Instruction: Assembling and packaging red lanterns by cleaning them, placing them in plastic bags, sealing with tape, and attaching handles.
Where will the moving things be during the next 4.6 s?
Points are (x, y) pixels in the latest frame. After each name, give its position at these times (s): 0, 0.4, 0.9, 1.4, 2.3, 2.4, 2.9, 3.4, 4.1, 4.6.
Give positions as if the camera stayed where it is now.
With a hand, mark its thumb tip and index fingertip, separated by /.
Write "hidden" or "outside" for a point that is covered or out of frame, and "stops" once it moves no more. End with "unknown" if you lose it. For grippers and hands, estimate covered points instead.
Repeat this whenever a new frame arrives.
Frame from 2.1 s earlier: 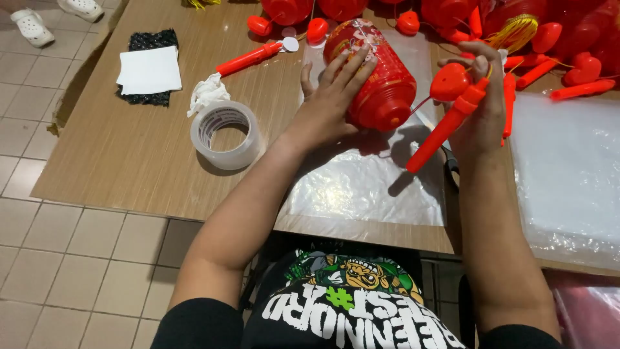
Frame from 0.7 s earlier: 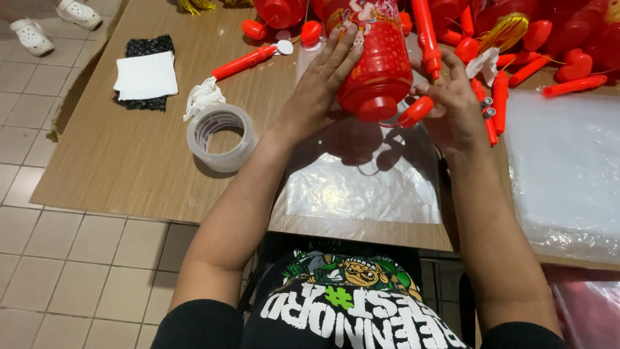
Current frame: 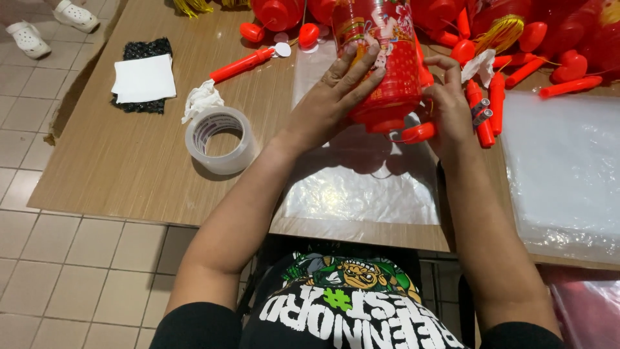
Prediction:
red decorated lantern with handle: (378, 60) (389, 66) (452, 46) (455, 42) (451, 43) (452, 43) (450, 47) (399, 131) (417, 142) (386, 157)
clear plastic bag: (363, 150) (363, 150) (363, 150) (352, 154) (344, 90) (340, 81) (341, 81) (314, 63) (313, 69) (307, 81)
left hand: (358, 101)/(383, 72) (375, 113)/(392, 82) (318, 111)/(297, 72) (319, 105)/(320, 96) (314, 68)/(287, 38) (354, 104)/(354, 80) (364, 172)/(380, 155) (342, 108)/(353, 96) (346, 94)/(369, 84) (391, 107)/(406, 90)
right hand: (422, 92)/(428, 63) (427, 76)/(427, 65) (501, 48)/(472, 21) (504, 48)/(479, 21) (495, 46)/(486, 42) (497, 46)/(485, 37) (496, 48)/(481, 31) (460, 156)/(437, 95) (432, 152)/(437, 112) (381, 174)/(391, 104)

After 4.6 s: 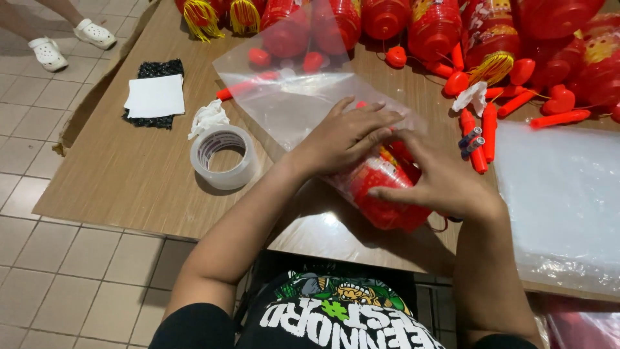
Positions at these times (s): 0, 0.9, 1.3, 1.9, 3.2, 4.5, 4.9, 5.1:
red decorated lantern with handle: (383, 179) (338, 117) (309, 94) (315, 102) (320, 112) (320, 112) (320, 112) (333, 116)
clear plastic bag: (310, 107) (359, 125) (342, 121) (344, 125) (354, 143) (334, 146) (346, 136) (347, 139)
left hand: (388, 133)/(403, 118) (435, 186)/(447, 183) (407, 184)/(413, 188) (391, 194)/(408, 177) (325, 207)/(344, 178) (275, 172)/(285, 170) (286, 193)/(288, 163) (292, 196)/(299, 176)
right hand: (377, 195)/(388, 130) (390, 148)/(384, 142) (373, 144)/(372, 131) (359, 138)/(364, 112) (429, 199)/(420, 176) (414, 182)/(403, 179) (425, 206)/(416, 194) (402, 213)/(403, 203)

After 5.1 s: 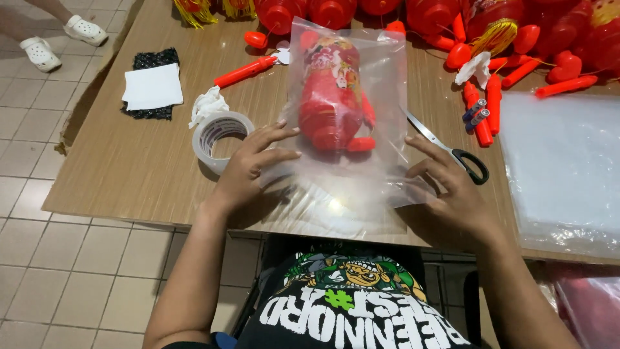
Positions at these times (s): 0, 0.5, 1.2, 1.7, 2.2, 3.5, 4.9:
red decorated lantern with handle: (331, 93) (335, 92) (342, 104) (347, 86) (340, 81) stops
clear plastic bag: (347, 118) (351, 105) (357, 110) (358, 94) (351, 100) (349, 113) (349, 113)
roll of clear tape: (223, 142) (223, 142) (223, 142) (223, 142) (223, 142) (273, 151) (268, 176)
left hand: (295, 179)/(301, 158) (298, 162)/(305, 159) (297, 94)/(293, 117) (307, 87)/(300, 88) (217, 113)/(208, 104) (265, 161)/(230, 137) (250, 119)/(259, 144)
right hand: (406, 190)/(407, 180) (388, 187)/(377, 177) (425, 123)/(418, 135) (420, 104)/(422, 118) (422, 150)/(441, 150) (268, 177)/(272, 174) (263, 146)/(261, 140)

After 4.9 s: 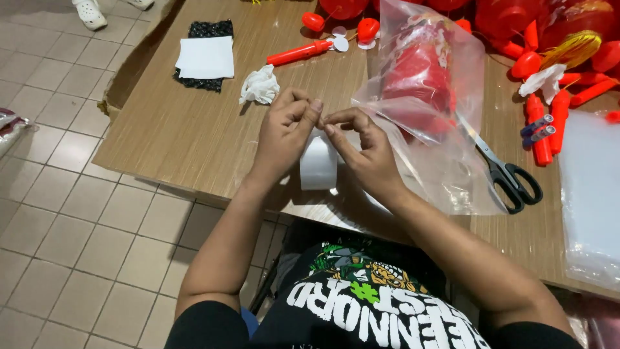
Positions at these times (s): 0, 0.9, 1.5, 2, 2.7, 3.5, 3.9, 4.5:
roll of clear tape: (319, 161) (318, 160) (317, 161) (307, 141) (317, 149) (330, 138) (320, 136) (316, 140)
left hand: (319, 100)/(321, 127) (313, 112)/(335, 115) (326, 129)/(332, 123) (310, 107)/(317, 107) (323, 113)/(329, 111) (344, 151)/(352, 145) (355, 163)/(365, 160) (320, 91)/(328, 81)
right hand: (325, 129)/(323, 123) (311, 127)/(327, 119) (335, 124)/(351, 105) (392, 239)/(388, 214) (301, 199)/(300, 166) (328, 171)/(320, 155) (329, 161)/(323, 149) (316, 155)/(309, 136)

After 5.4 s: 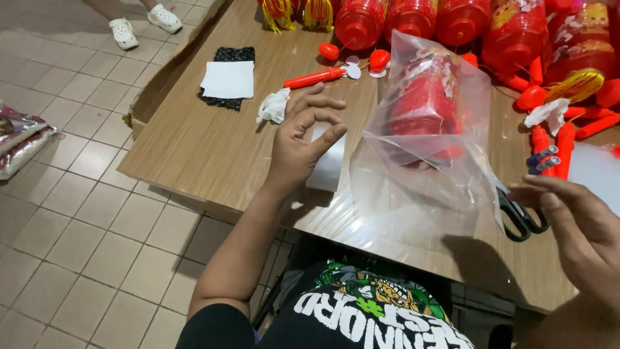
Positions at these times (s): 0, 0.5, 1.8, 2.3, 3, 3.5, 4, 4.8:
roll of clear tape: (326, 158) (330, 157) (336, 151) (332, 149) (331, 156) (335, 157) (341, 166) (304, 160)
black-handled scissors: (512, 204) (513, 203) (573, 189) (445, 126) (407, 117) (420, 124) (481, 111) (512, 189)
cut strip of clear tape: hidden hidden hidden hidden (338, 113) (337, 96) (329, 103) (321, 110)
left hand: (344, 126)/(342, 127) (351, 126)/(342, 127) (326, 101)/(354, 105) (316, 94)/(350, 113) (319, 93)/(354, 117) (313, 97)/(351, 89) (355, 201)/(313, 125) (318, 174)/(322, 107)
right hand: (548, 199)/(526, 178) (519, 232)/(524, 206) (545, 222)/(576, 186) (463, 170)/(473, 120) (439, 148)/(435, 114) (447, 152)/(442, 126) (473, 163)/(512, 112) (519, 211)/(532, 203)

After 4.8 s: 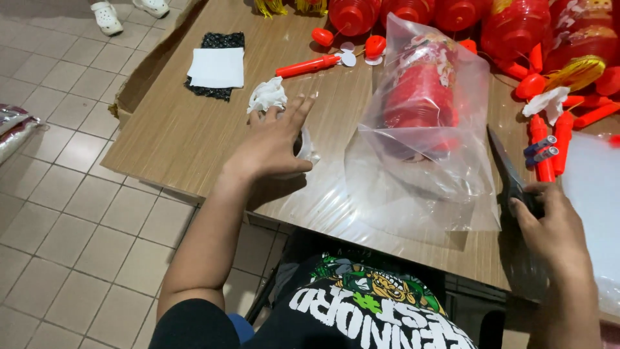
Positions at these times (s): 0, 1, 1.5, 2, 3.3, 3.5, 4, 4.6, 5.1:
red decorated lantern with handle: (421, 91) (436, 90) (438, 106) (442, 110) (446, 109) (443, 103) (437, 101) stops
clear plastic bag: (431, 126) (440, 111) (463, 106) (457, 118) (452, 117) (449, 110) (444, 110) (445, 108) (440, 110)
roll of clear tape: (295, 152) (280, 144) stops
black-handled scissors: (512, 182) (566, 131) stops
cut strip of clear tape: (313, 99) hidden hidden hidden (446, 65) (470, 72) (450, 87) (439, 94) (433, 101)
left hand: (310, 167)/(314, 95) (374, 119)/(367, 76) (369, 86)/(333, 47) (373, 96)/(339, 53) (436, 121)/(425, 50) (433, 127)/(427, 60) (425, 142)/(445, 117) (434, 144)/(448, 119) (435, 139)/(449, 115)
right hand: (515, 201)/(528, 193) (488, 195)/(480, 187) (550, 132)/(528, 130) (517, 126)/(513, 145) (458, 68)/(457, 63) (480, 74)/(480, 66) (454, 88)/(463, 82) (445, 97)/(452, 85) (434, 105)/(434, 89)

